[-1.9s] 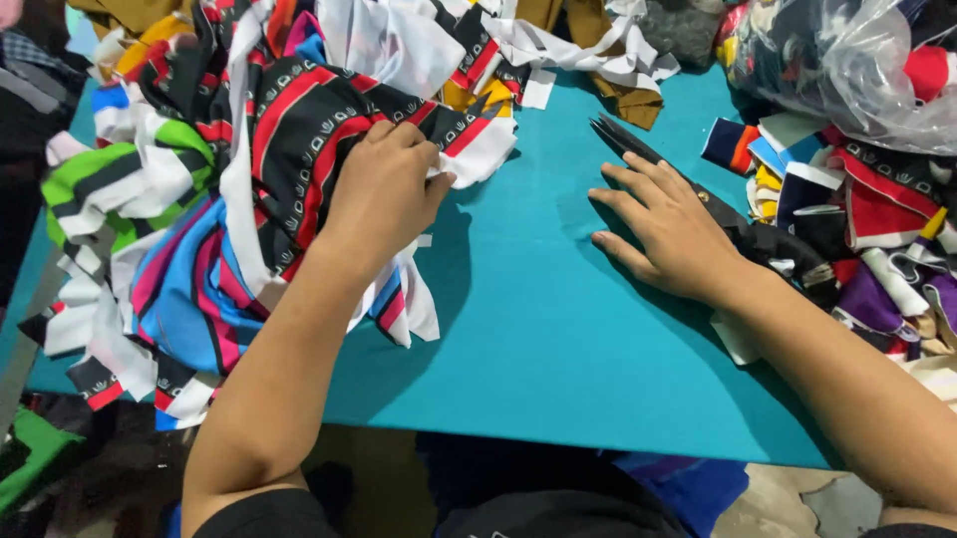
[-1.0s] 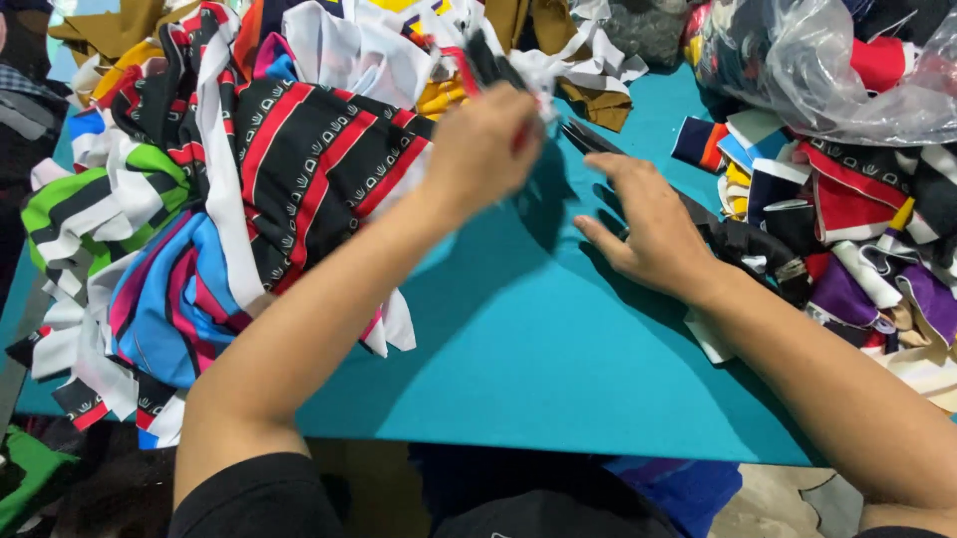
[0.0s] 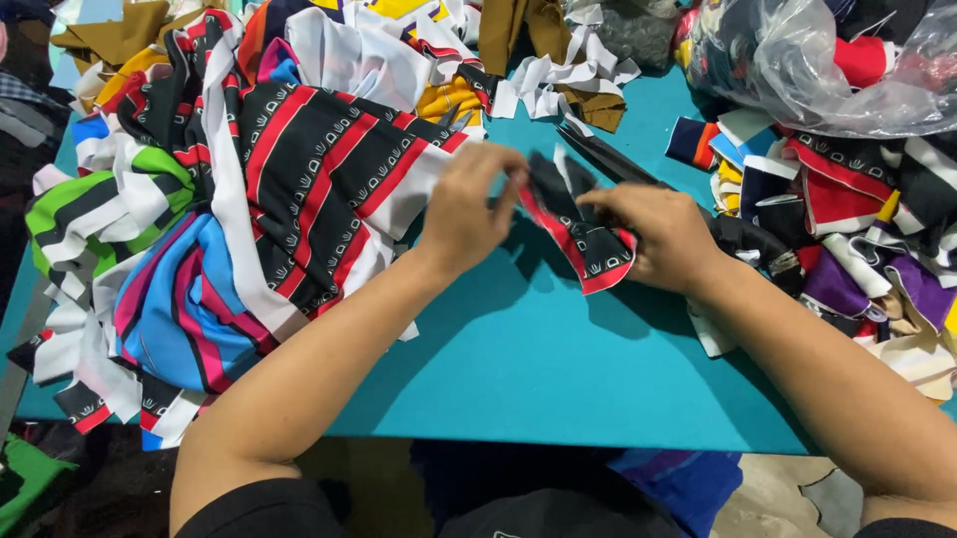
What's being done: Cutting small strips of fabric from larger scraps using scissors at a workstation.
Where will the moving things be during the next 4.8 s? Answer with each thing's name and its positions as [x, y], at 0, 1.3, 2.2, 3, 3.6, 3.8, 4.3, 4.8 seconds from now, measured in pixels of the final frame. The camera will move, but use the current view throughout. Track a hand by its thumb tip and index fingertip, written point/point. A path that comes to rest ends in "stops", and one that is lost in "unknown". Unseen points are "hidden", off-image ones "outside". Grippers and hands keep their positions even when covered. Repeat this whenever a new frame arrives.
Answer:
black and red patterned fabric strip: [580, 232] [567, 226] [620, 185] [602, 207] [577, 245] [614, 271] [542, 228] [574, 260]
left hand: [509, 174]/[525, 170] [538, 214]/[551, 209] [550, 241]/[555, 228] [571, 229]/[561, 178] [489, 166]/[466, 106] [542, 228]/[574, 181] [497, 166]/[511, 165] [572, 237]/[566, 238]
right hand: [584, 246]/[576, 205] [596, 227]/[583, 210] [714, 149]/[704, 129] [610, 218]/[621, 125] [587, 253]/[567, 244] [596, 239]/[569, 225] [592, 258]/[574, 253] [557, 265]/[547, 253]

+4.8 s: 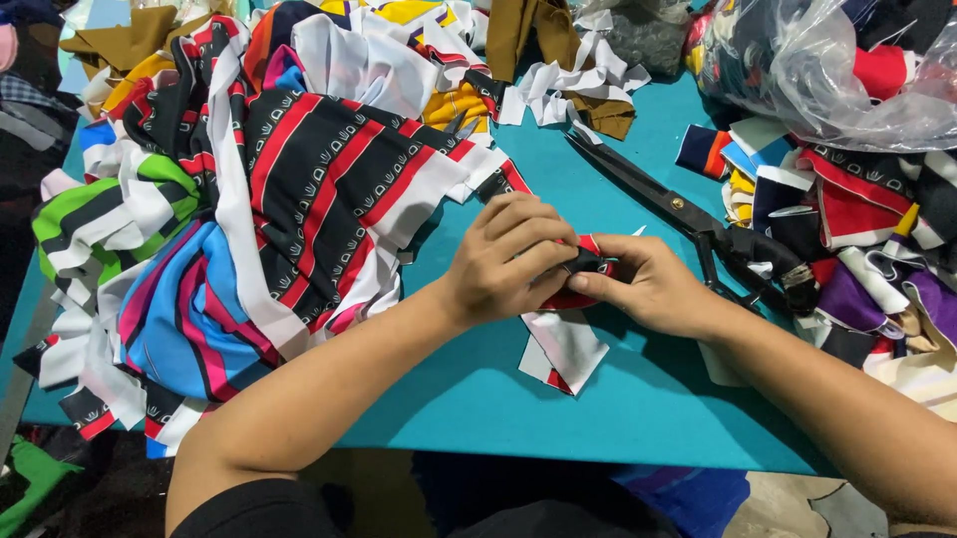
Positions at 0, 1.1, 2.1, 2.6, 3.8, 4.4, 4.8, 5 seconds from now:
black and red patterned fabric strip: [580, 276] [603, 193] [614, 261] [559, 301] [598, 311] [548, 250] [641, 311] [638, 309]
left hand: [579, 252]/[573, 253] [501, 187]/[498, 174] [545, 252]/[606, 197] [618, 418]/[643, 373] [590, 321]/[603, 310] [664, 323]/[717, 314] [562, 119]/[574, 100] [565, 114]/[569, 97]
right hand: [563, 280]/[553, 267] [715, 218]/[662, 198] [706, 314]/[685, 267] [724, 361]/[727, 300] [775, 346]/[771, 314] [669, 382]/[640, 266] [656, 292]/[636, 273] [642, 301]/[620, 278]

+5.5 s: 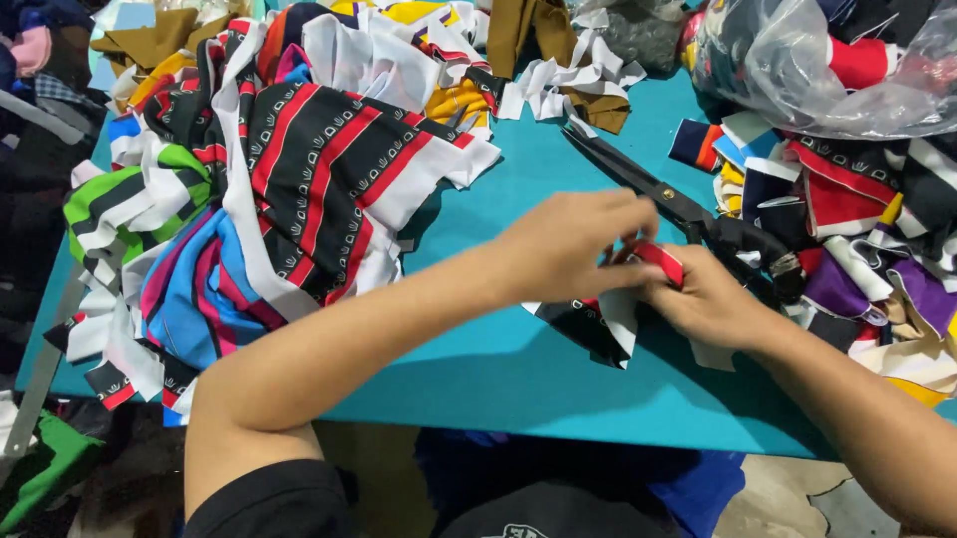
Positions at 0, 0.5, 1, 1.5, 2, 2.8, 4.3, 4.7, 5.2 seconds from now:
black and red patterned fabric strip: [621, 291] [615, 300] [609, 299] [610, 286] [618, 211] [599, 263] [610, 250] [580, 254] [535, 267]
left hand: [649, 262]/[641, 238] [591, 271]/[584, 263] [588, 270]/[585, 258] [602, 249]/[628, 237] [564, 130]/[583, 95] [582, 228]/[579, 213] [595, 245]/[595, 206] [533, 250]/[519, 221] [459, 246]/[466, 204]
right hand: [629, 280]/[630, 289] [708, 310]/[708, 270] [644, 375]/[657, 371] [653, 286]/[653, 200] [653, 295]/[635, 274] [650, 280]/[630, 262] [667, 259]/[651, 222] [669, 269]/[651, 219] [659, 276]/[640, 219]

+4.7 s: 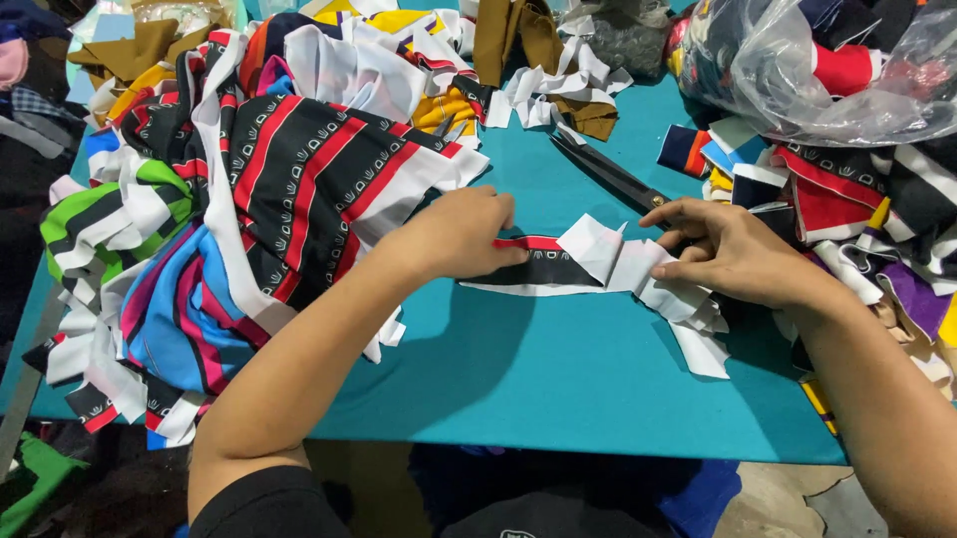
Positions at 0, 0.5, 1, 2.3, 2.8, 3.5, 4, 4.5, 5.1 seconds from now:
black and red patterned fabric strip: [568, 265] [523, 279] [533, 282] [563, 283] [560, 288] [555, 284] [552, 285] [542, 280] [558, 271]
left hand: [521, 262]/[507, 232] [445, 260]/[453, 217] [532, 228]/[517, 232] [601, 273]/[611, 253] [654, 265]/[673, 248] [645, 274]/[649, 243] [484, 274]/[484, 247] [456, 269]/[457, 262] [459, 257]/[462, 246]
right hand: [657, 278]/[638, 228] [648, 286]/[627, 228] [643, 254]/[637, 227] [646, 271]/[652, 262] [678, 217]/[680, 214] [653, 266]/[652, 236] [639, 284]/[643, 267] [648, 278]/[643, 265] [668, 269]/[659, 252]

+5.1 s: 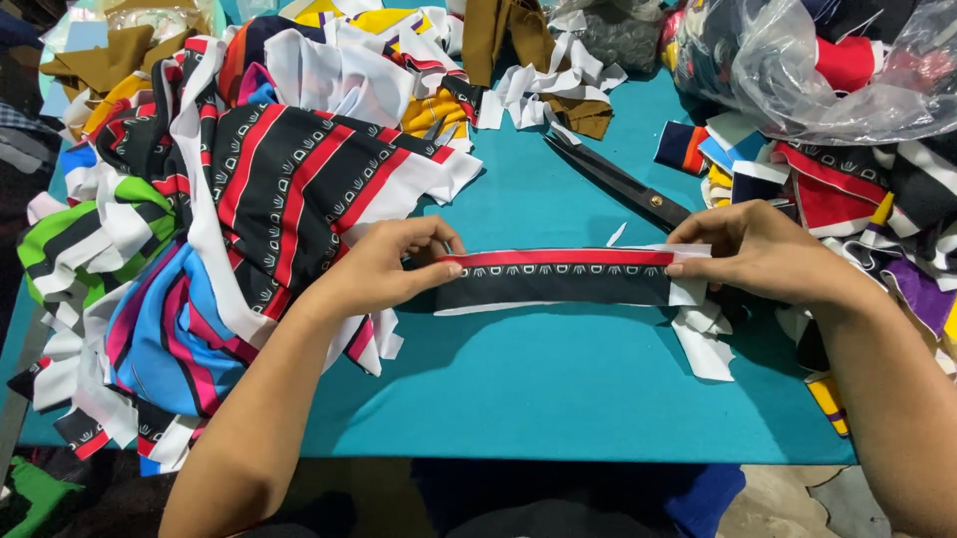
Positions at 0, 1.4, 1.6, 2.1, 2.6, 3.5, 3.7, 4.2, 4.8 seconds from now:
black and red patterned fabric strip: [561, 279] [565, 278] [574, 275] [593, 271] [550, 280] [533, 288] [534, 292] [535, 293] [564, 289]
small white fabric scrap: [704, 342] [704, 342] [704, 342] [704, 342] [704, 342] [704, 342] [682, 347] [669, 354] [669, 354]
left hand: [459, 270]/[461, 257] [458, 290]/[469, 267] [458, 294]/[471, 271] [469, 299]/[485, 268] [477, 294]/[490, 290] [464, 307]/[488, 310] [470, 305]/[488, 309] [483, 308]/[496, 303] [549, 267]/[569, 263]
right hand: [672, 273]/[662, 256] [683, 248]/[680, 249] [689, 248]/[684, 246] [703, 227]/[706, 224] [601, 242]/[595, 239] [665, 343]/[636, 301] [686, 328]/[693, 282] [648, 262]/[616, 238] [653, 269]/[678, 310]

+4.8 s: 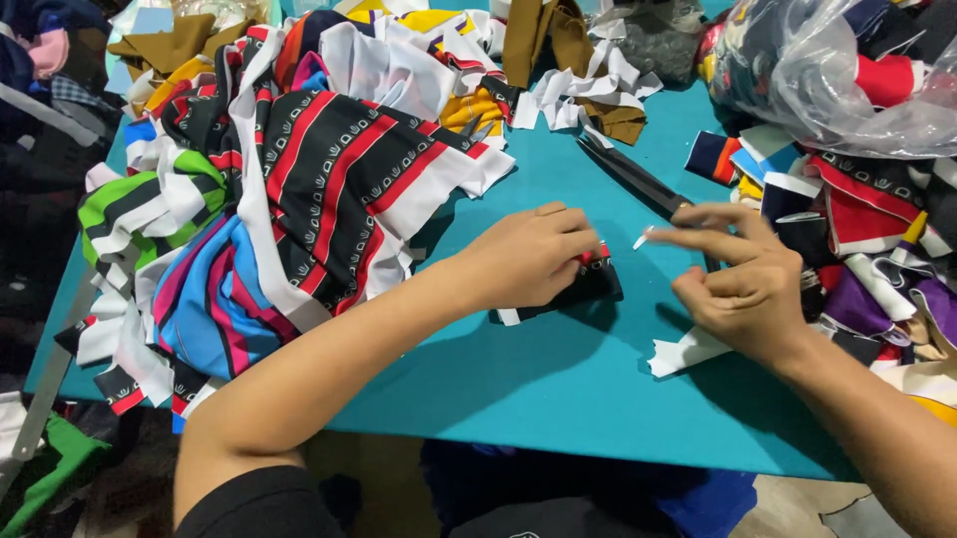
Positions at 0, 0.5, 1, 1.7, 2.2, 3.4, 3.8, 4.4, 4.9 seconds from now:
black and red patterned fabric strip: [586, 284] [567, 297] [605, 285] [601, 270] [623, 265] [613, 295] [594, 285] [597, 287] [597, 300]
left hand: [573, 262]/[593, 259] [605, 273]/[612, 268] [639, 248]/[647, 244] [556, 284]/[554, 265] [572, 291]/[573, 292] [580, 308]/[590, 310] [560, 268]/[575, 278] [592, 290]/[609, 230] [591, 290]/[599, 289]
right hand: [677, 267]/[699, 309] [703, 271]/[696, 225] [658, 272]/[655, 228] [647, 236]/[652, 237] [662, 233]/[665, 229] [629, 263]/[630, 249] [624, 265]/[625, 257] [620, 283]/[612, 264] [613, 283]/[604, 276]

